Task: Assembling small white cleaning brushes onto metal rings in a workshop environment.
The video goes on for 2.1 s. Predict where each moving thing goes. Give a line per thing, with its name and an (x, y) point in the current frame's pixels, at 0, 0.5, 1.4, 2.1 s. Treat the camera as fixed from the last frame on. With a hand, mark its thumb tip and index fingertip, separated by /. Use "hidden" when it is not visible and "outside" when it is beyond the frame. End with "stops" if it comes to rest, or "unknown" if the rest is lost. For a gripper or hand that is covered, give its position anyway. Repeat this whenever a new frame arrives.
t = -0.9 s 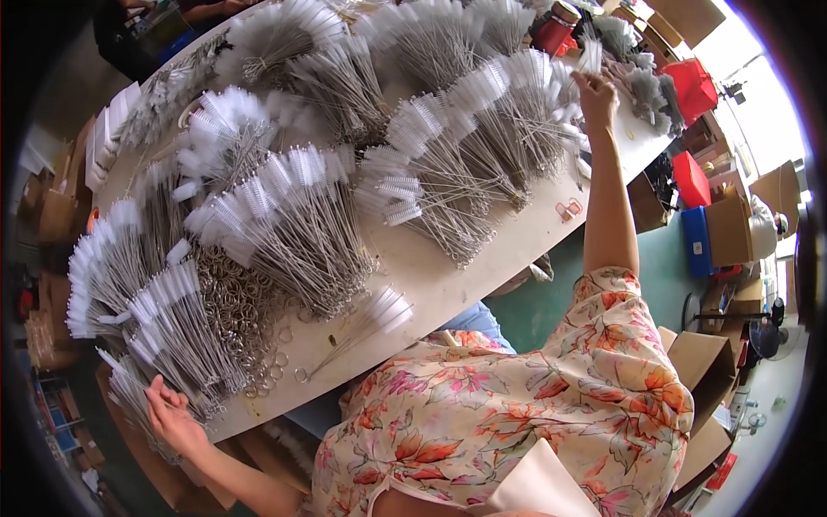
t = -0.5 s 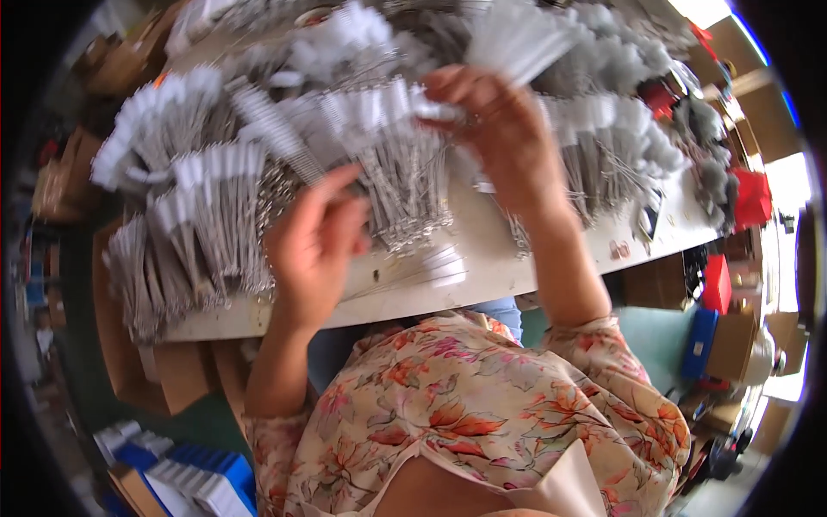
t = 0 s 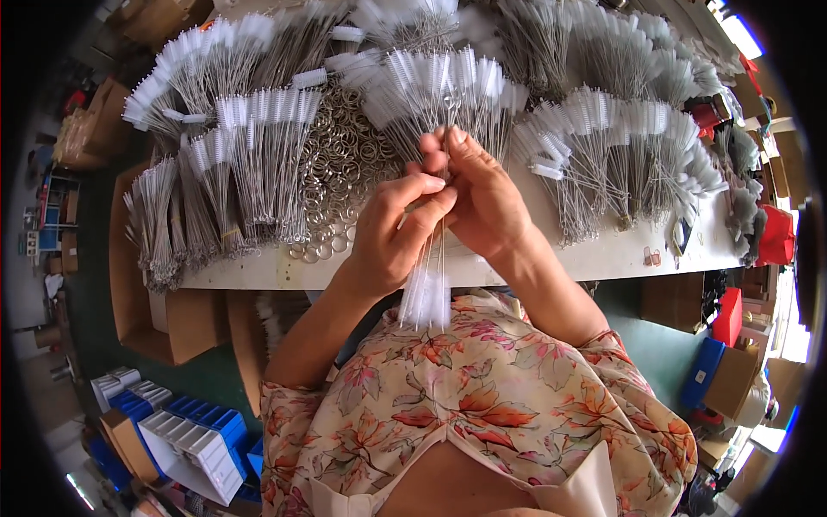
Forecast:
bunch of white wire brushes: (432, 246) (424, 238) (458, 252) (439, 268)
metal ring with white brushes: hidden hidden (430, 242) (400, 251)
left hand: (446, 216)/(452, 191) (411, 279)/(415, 202) (371, 249)/(368, 253) (378, 251)/(387, 219)
right hand: (460, 136)/(437, 139) (420, 229)/(411, 238) (408, 274)/(403, 270) (420, 251)/(412, 256)

